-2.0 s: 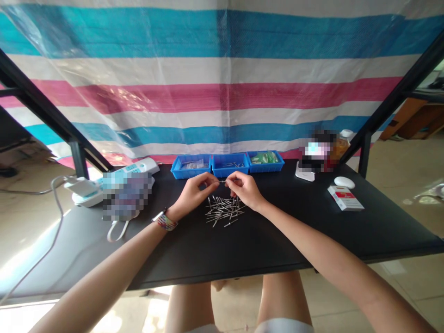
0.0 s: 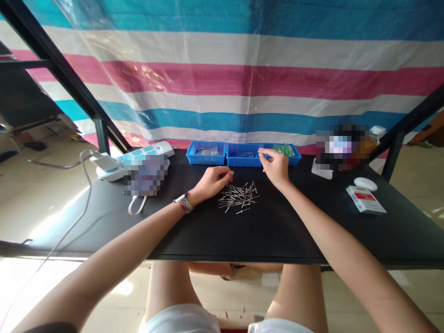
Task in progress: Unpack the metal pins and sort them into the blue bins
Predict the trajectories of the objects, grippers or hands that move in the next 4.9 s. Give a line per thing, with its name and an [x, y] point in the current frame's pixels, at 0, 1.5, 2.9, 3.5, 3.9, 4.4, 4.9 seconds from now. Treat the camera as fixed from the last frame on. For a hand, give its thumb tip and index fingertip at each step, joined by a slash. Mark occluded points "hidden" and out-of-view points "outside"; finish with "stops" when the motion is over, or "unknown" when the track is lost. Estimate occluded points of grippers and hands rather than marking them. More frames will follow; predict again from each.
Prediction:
silver metal pin: hidden [247, 179] [239, 171] [240, 170] [244, 159] hidden hidden
left hand: [234, 173]/[231, 183] [235, 178]/[236, 177] [235, 172]/[234, 177] [236, 171]/[234, 177] [235, 171]/[234, 176] [239, 185]/[239, 184] [233, 171]/[231, 173]
right hand: [261, 154]/[259, 154] [251, 177]/[245, 178] [243, 171]/[244, 172] [243, 172]/[244, 171] [249, 163]/[249, 162] [252, 169]/[249, 170] [238, 181]/[236, 182]

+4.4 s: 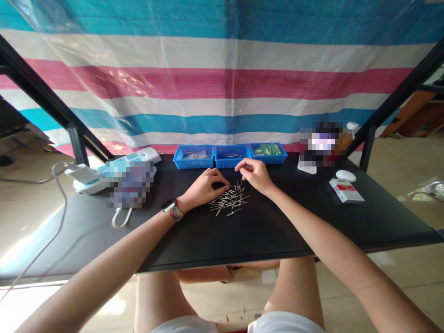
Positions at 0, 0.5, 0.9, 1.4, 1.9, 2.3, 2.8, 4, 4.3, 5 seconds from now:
silver metal pin: hidden [224, 181] [227, 174] [226, 178] [226, 173] [228, 175] [236, 156] hidden hidden hidden
left hand: [228, 187]/[229, 186] [222, 174]/[220, 176] [227, 177]/[226, 177] [228, 178]/[222, 176] [224, 174]/[222, 179] [225, 173]/[221, 185] [224, 176]/[222, 186] [226, 176]/[225, 178] [225, 174]/[220, 181] [224, 174]/[222, 182]
right hand: [241, 170]/[237, 172] [228, 183]/[226, 185] [231, 177]/[227, 175] [225, 181]/[227, 181] [228, 172]/[231, 177] [230, 177]/[232, 177] [245, 156]/[242, 156] [233, 179]/[234, 176] stops

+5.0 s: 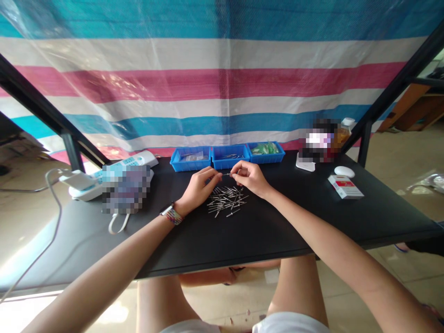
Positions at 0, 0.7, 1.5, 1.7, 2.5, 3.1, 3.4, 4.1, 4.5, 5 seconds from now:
silver metal pin: hidden [247, 177] [224, 178] [225, 174] [225, 174] [230, 154] hidden hidden hidden hidden
left hand: [222, 175]/[220, 183] [217, 173]/[216, 183] [220, 178]/[220, 170] [221, 177]/[220, 179] [220, 175]/[218, 179] [217, 173]/[220, 176] [219, 176]/[221, 180] [225, 188]/[227, 191] [225, 188]/[227, 191] [224, 184]/[225, 183]
right hand: [230, 177]/[233, 175] [250, 166]/[245, 166] [231, 177]/[229, 177] [227, 173]/[227, 171] [227, 176]/[231, 175] [237, 158]/[236, 157] [239, 175]/[237, 178] [240, 184]/[230, 187] [240, 185]/[234, 186] [237, 180]/[235, 180]

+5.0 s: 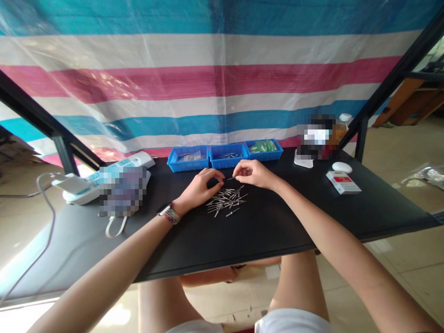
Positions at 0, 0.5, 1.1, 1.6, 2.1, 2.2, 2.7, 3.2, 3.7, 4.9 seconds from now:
silver metal pin: [230, 179] [226, 176] [225, 173] [225, 176] [231, 154] hidden hidden hidden hidden hidden
silver metal pin: hidden hidden hidden hidden hidden hidden [228, 188] [227, 182] [223, 173] [224, 173]
left hand: [222, 183]/[224, 182] [223, 179]/[221, 183] [220, 176]/[219, 178] [219, 175]/[217, 182] [220, 183]/[221, 185] [222, 187]/[224, 187] [223, 190]/[224, 191] [223, 185]/[223, 185] [217, 173]/[216, 178] [220, 173]/[217, 182]
right hand: [236, 179]/[234, 178] [229, 176]/[229, 173] [228, 173]/[230, 175] [229, 178]/[232, 176] [237, 156]/[238, 154] [241, 156]/[238, 152] [232, 186]/[233, 187] [231, 181]/[232, 183] [228, 176]/[230, 175] [227, 175]/[231, 171]

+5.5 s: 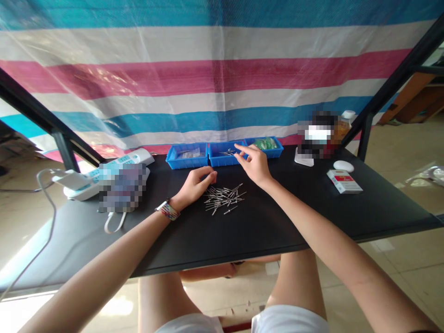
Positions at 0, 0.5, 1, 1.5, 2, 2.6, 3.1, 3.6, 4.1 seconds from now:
silver metal pin: hidden [238, 188] [225, 177] [224, 173] [224, 173] [224, 176] [231, 151] hidden hidden
left hand: [218, 173]/[214, 184] [220, 174]/[215, 186] [223, 179]/[223, 173] [221, 174]/[219, 182] stops
right hand: [237, 156]/[235, 152] [243, 186]/[239, 185] [229, 179]/[229, 177] [226, 175]/[229, 172] [226, 171]/[230, 175] [229, 178]/[231, 176] [240, 154]/[236, 151] [231, 188]/[223, 189] [233, 187]/[226, 187]

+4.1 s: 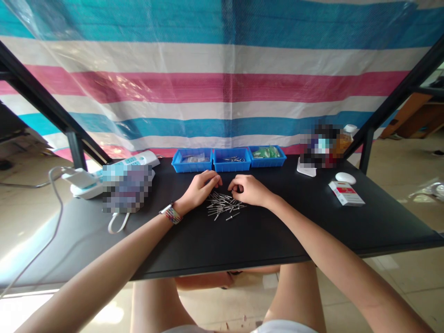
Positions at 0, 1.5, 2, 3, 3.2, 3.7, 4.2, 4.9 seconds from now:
silver metal pin: [231, 192] [227, 181] [227, 178] [237, 160] [238, 159] hidden hidden hidden
silver metal pin: hidden hidden hidden hidden hidden hidden [232, 197] [228, 177]
right hand: [235, 193]/[229, 193] [229, 184]/[233, 180] [229, 177]/[233, 181] [239, 163]/[242, 164] [242, 162]/[241, 160] [233, 196]/[232, 197] [233, 195]/[233, 194] [231, 178]/[232, 176]

